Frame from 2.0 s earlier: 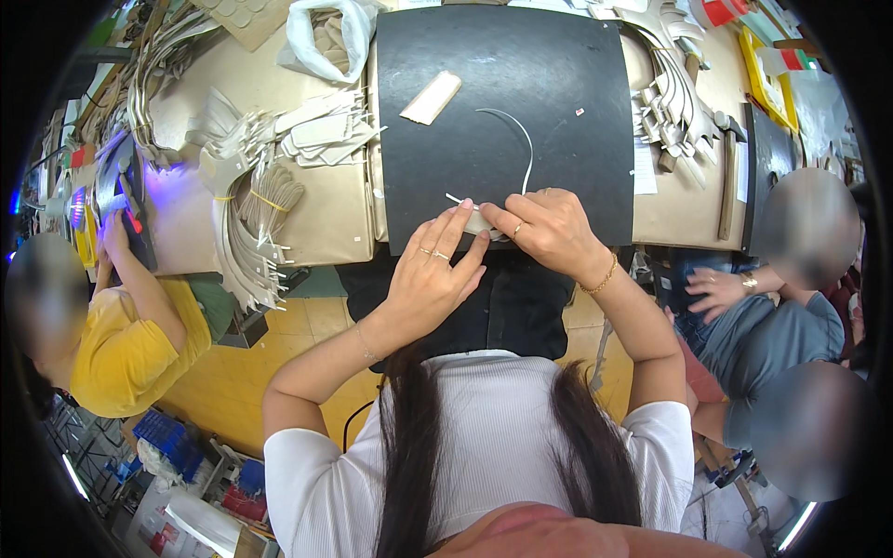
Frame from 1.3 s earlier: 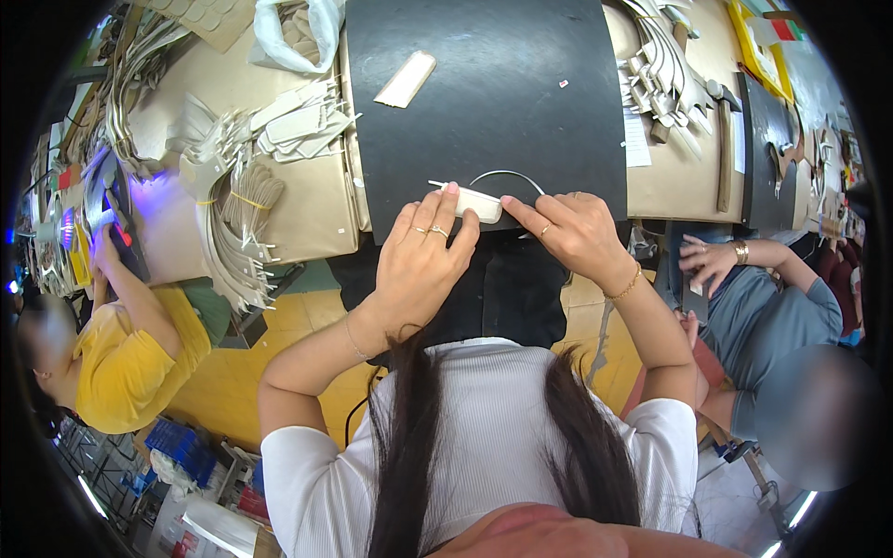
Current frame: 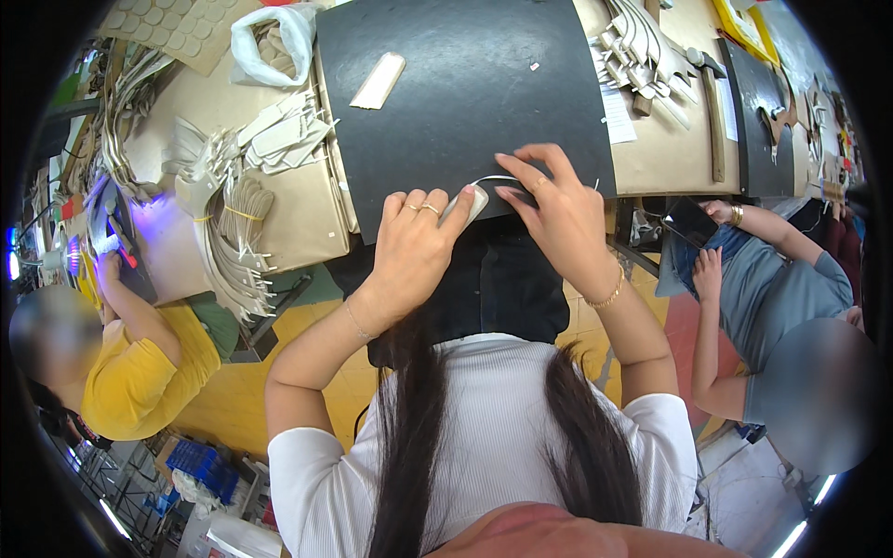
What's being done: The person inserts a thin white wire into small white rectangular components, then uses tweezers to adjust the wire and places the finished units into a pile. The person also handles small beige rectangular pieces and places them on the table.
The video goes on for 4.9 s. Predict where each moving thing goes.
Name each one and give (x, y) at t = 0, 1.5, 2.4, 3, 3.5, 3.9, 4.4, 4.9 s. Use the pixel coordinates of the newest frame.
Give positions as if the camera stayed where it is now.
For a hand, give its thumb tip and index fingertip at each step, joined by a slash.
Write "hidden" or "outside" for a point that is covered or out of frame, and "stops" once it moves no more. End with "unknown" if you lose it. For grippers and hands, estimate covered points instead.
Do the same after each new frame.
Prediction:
white rounded rectangular piece: (469, 204) (469, 208) (469, 205) (458, 201) (421, 172) (434, 181) (447, 187) (447, 184)
thin white strip: (497, 177) (471, 169) (466, 182) (457, 188) (456, 184) (455, 181) stops
left hand: (450, 220)/(471, 190) (454, 207)/(449, 178) (453, 206)/(449, 178) (438, 203)/(443, 171) (408, 187)/(407, 152) (415, 196)/(418, 160) (426, 196)/(428, 163) (431, 201)/(451, 171)
right hand: (506, 195)/(508, 170) (486, 200)/(486, 171) (497, 216)/(476, 183) (480, 223)/(465, 190) (445, 200)/(445, 178) (457, 202)/(455, 183) (499, 216)/(481, 195) (511, 215)/(483, 189)

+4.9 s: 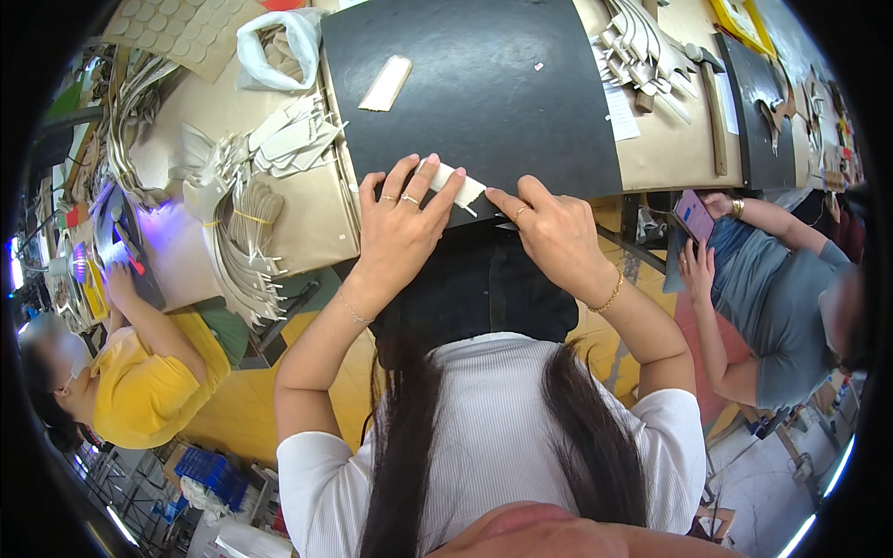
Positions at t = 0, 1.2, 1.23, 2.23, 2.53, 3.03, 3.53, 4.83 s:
white rounded rectangular piece: (456, 184) (443, 202) (443, 202) (298, 158) stops
purple-handled snips: hidden hidden hidden (556, 142) (523, 126) (440, 93) (303, 105) hidden
left hand: (440, 201)/(460, 172) (454, 210)/(444, 183) (455, 211)/(444, 184) (370, 252)/(344, 195) (321, 300)/(277, 238) unknown
right hand: (520, 213)/(492, 189) (493, 183)/(479, 156) (490, 181)/(477, 155) (543, 155)/(555, 149) (626, 206)/(634, 193) (437, 110)/(419, 96) (296, 137)/(273, 116) unknown

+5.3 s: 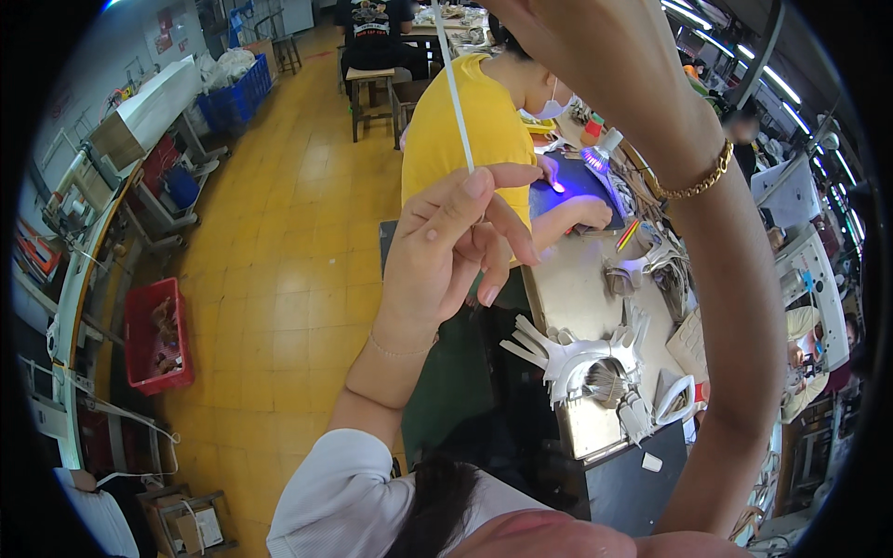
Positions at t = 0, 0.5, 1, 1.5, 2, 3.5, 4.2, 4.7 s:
white rounded rectangular piece: (652, 462) (652, 462) (652, 462) (652, 462) (612, 489) (609, 473) stops
thin white strip: (455, 98) (491, 156) (666, 397) (615, 544) (601, 539) (632, 483) stops
purple-handled snips: hidden hidden (685, 415) (648, 552) (625, 520) (632, 494) stops
left hand: (461, 171)/(531, 174) (477, 183)/(543, 188) (638, 424)/(634, 417) (610, 506)/(627, 494) (578, 500)/(604, 490) (583, 477)/(607, 474) (584, 479)/(609, 475) unknown
right hand: outside (533, 2)/outside (661, 405)/(662, 392) (651, 535)/(647, 534) (622, 505)/(615, 504) (629, 490)/(625, 485) stops

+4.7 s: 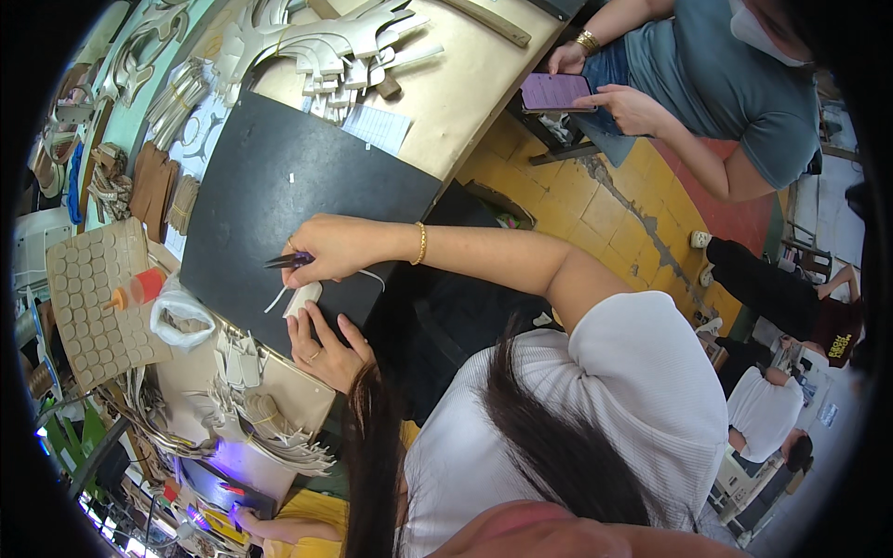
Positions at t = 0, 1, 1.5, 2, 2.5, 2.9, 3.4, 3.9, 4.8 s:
white rounded rectangular piece: (303, 298) (305, 297) (314, 300) (317, 304) (317, 307) (322, 299) (323, 296) (324, 293) (326, 304)
thin white strip: (282, 293) (279, 283) (320, 280) (309, 295) (314, 300) (321, 287) (331, 272) stops
purple-handled snips: (293, 259) (293, 249) (337, 241) (317, 268) (314, 276) (322, 260) (336, 244) (348, 248) (362, 282)
right hand: (291, 286)/(298, 282) (290, 280)/(288, 276) (318, 277)/(324, 270) (308, 294)/(324, 282) (308, 296)/(317, 283) (316, 282)/(322, 270) (327, 266)/(341, 250) (335, 261)/(331, 252) (371, 263)/(331, 266)

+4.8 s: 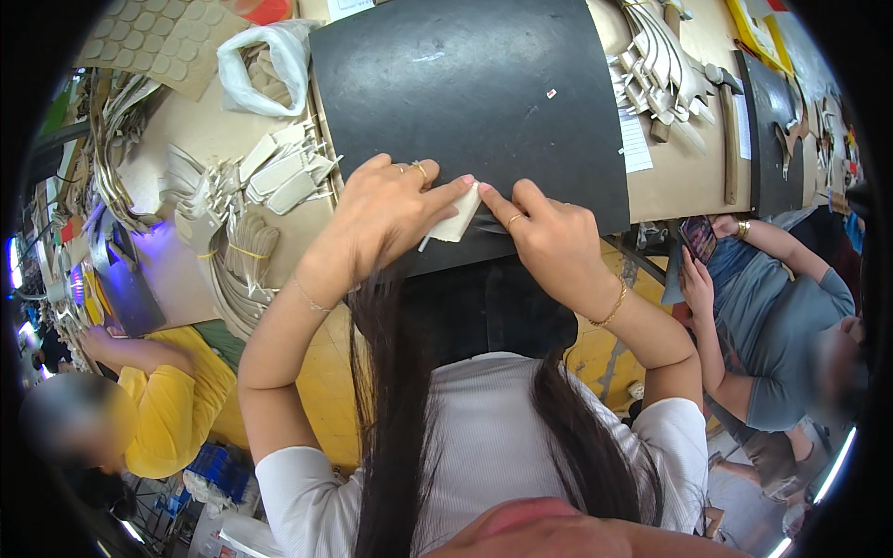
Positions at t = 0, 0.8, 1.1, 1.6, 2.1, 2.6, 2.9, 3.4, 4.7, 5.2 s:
white rounded rectangular piece: (456, 213) (475, 212) (474, 209) (472, 207) (472, 208) (453, 208) (428, 200) (287, 156) hidden hidden
thin white strip: (476, 184) (469, 180) (468, 179) (450, 178) (451, 178) (454, 193) (423, 188) hidden hidden hidden
purple-handled snips: (495, 225) (498, 224) (492, 231) (500, 244) (490, 254) (558, 248) (562, 209) (530, 151) (556, 119) (584, 112)
stack of white pieces: (285, 166) (285, 166) (285, 166) (285, 166) (285, 166) (285, 166) (285, 166) (285, 166) (297, 173) (443, 144)
left hand: (441, 209)/(455, 182) (460, 213)/(462, 182) (463, 213)/(458, 181) (460, 212)/(465, 183) (458, 211)/(466, 180) (445, 212)/(424, 197) (427, 220)/(402, 212) (318, 195)/(250, 122) (302, 202)/(277, 150) (451, 185)/(412, 104)
right hand: (516, 218)/(485, 185) (506, 223)/(493, 202) (508, 224)/(489, 202) (510, 234)/(505, 214) (509, 242)/(506, 222) (540, 264)/(554, 230) (553, 212)/(560, 186) (525, 175)/(534, 136) (556, 132)/(566, 107) (440, 180)/(447, 111)

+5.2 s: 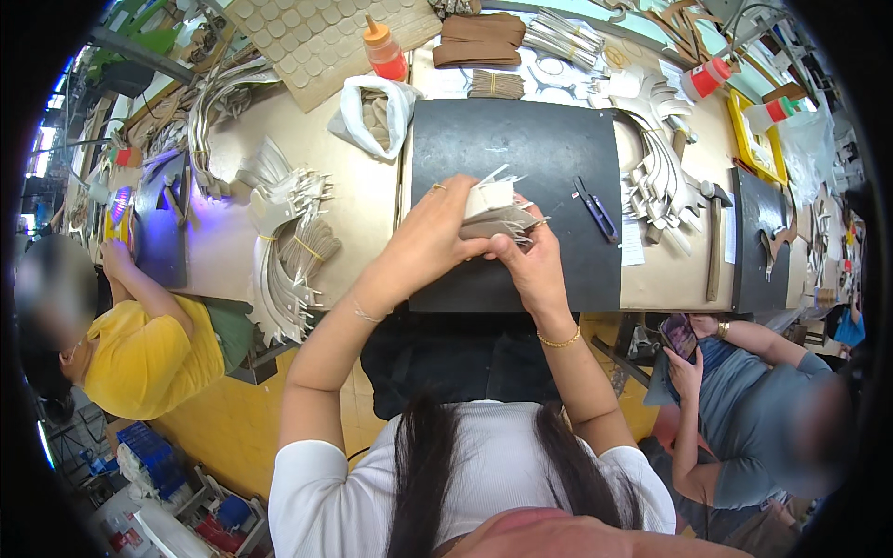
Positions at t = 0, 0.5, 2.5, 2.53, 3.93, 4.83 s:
stack of white pieces: (495, 211) (516, 216) (460, 219) stops
white rounded rectangular piece: hidden hidden (464, 271) (464, 271) (468, 299) (488, 311)
left hand: (490, 246)/(478, 179) (510, 255)/(485, 161) (458, 266)/(439, 245) (458, 267)/(439, 248) (450, 304)/(460, 276) (458, 325)/(470, 287)
right hand: (488, 235)/(499, 192) (515, 209)/(520, 199) (320, 88)/(328, 82) (319, 88)/(327, 82) (497, 300)/(502, 302) (489, 307)/(493, 300)

